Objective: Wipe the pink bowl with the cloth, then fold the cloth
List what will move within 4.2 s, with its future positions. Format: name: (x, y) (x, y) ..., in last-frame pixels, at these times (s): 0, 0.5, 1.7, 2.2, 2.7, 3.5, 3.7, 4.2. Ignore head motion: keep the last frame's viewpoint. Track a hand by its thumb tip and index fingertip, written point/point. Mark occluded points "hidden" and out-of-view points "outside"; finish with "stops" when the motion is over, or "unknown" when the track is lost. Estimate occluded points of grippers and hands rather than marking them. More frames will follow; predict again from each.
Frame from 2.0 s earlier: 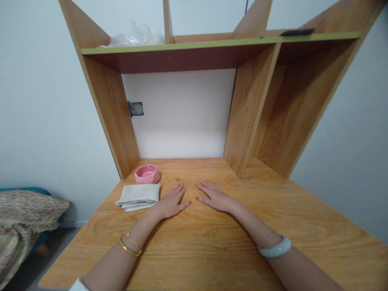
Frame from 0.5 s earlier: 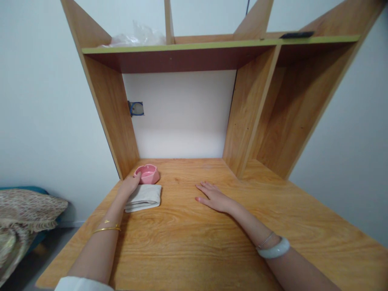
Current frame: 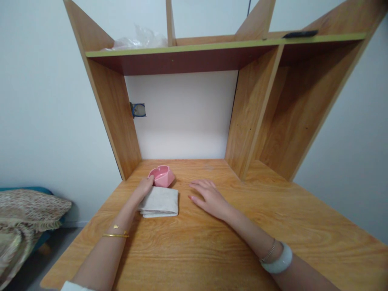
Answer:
pink faceted bowl: (162, 176) hidden (189, 194) (191, 192) (196, 195) (193, 182) (194, 181) (196, 188)
light grey cloth: (160, 202) (185, 202) (198, 186) (203, 187) (207, 183) (205, 199) (206, 199) (209, 204)
right hand: (190, 199)/(187, 189) (201, 194)/(197, 196) (207, 187)/(196, 182) (203, 190)/(205, 170) (202, 184)/(205, 165) (198, 186)/(206, 171) (197, 185)/(208, 168) (198, 189)/(209, 168)

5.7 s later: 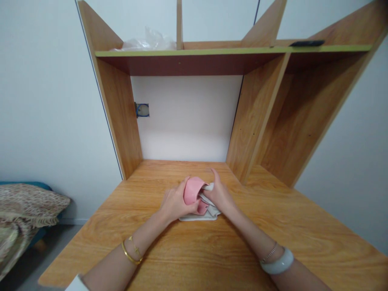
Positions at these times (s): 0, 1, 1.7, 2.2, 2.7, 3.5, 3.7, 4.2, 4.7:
pink faceted bowl: (195, 194) (193, 185) (195, 196) (196, 181) (196, 190) (197, 191) (197, 189) (194, 192) (197, 197)
light grey cloth: (208, 207) (200, 210) (203, 215) (201, 211) (203, 215) (203, 214) (204, 215) (202, 217) (200, 225)
right hand: (202, 188)/(211, 169) (196, 190)/(200, 178) (203, 189)/(206, 170) (202, 183)/(206, 173) (203, 188)/(209, 169) (206, 185)/(210, 165) (201, 192)/(212, 172) (203, 190)/(210, 167) (204, 188)/(210, 168)

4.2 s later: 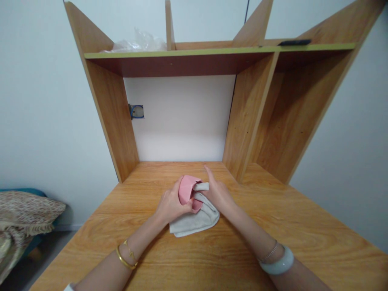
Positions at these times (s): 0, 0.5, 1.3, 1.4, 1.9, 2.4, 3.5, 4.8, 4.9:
pink faceted bowl: (190, 192) (192, 197) (192, 184) (194, 187) (189, 190) (174, 177) (206, 176) (223, 179) (228, 180)
light grey cloth: (199, 217) (197, 225) (195, 228) (195, 229) (200, 217) (198, 214) (201, 218) stops
left hand: (191, 203)/(183, 177) (193, 208)/(188, 179) (197, 202)/(185, 176) (198, 205)/(188, 177) (192, 198)/(185, 181) (169, 178)/(170, 184) (192, 195)/(188, 183) (192, 207)/(190, 200) (192, 205)/(189, 201)

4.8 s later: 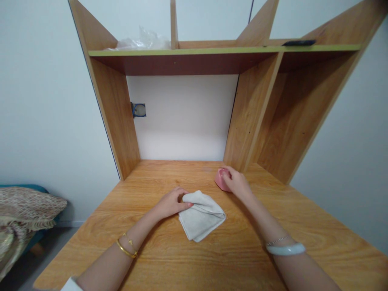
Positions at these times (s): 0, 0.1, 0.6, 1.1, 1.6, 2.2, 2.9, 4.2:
left hand: (192, 205)/(191, 198) (193, 203)/(190, 200) (192, 195)/(188, 196) (188, 190)/(186, 196) (190, 193)/(188, 200) (193, 200)/(192, 202) (189, 205)/(185, 207) (190, 211)/(185, 206)
right hand: (223, 173)/(221, 168) (212, 176)/(207, 174) (200, 182)/(195, 193) (203, 184)/(200, 196) (204, 189)/(204, 198) (205, 189)/(209, 198) (198, 202)/(204, 204) (208, 207)/(210, 205)

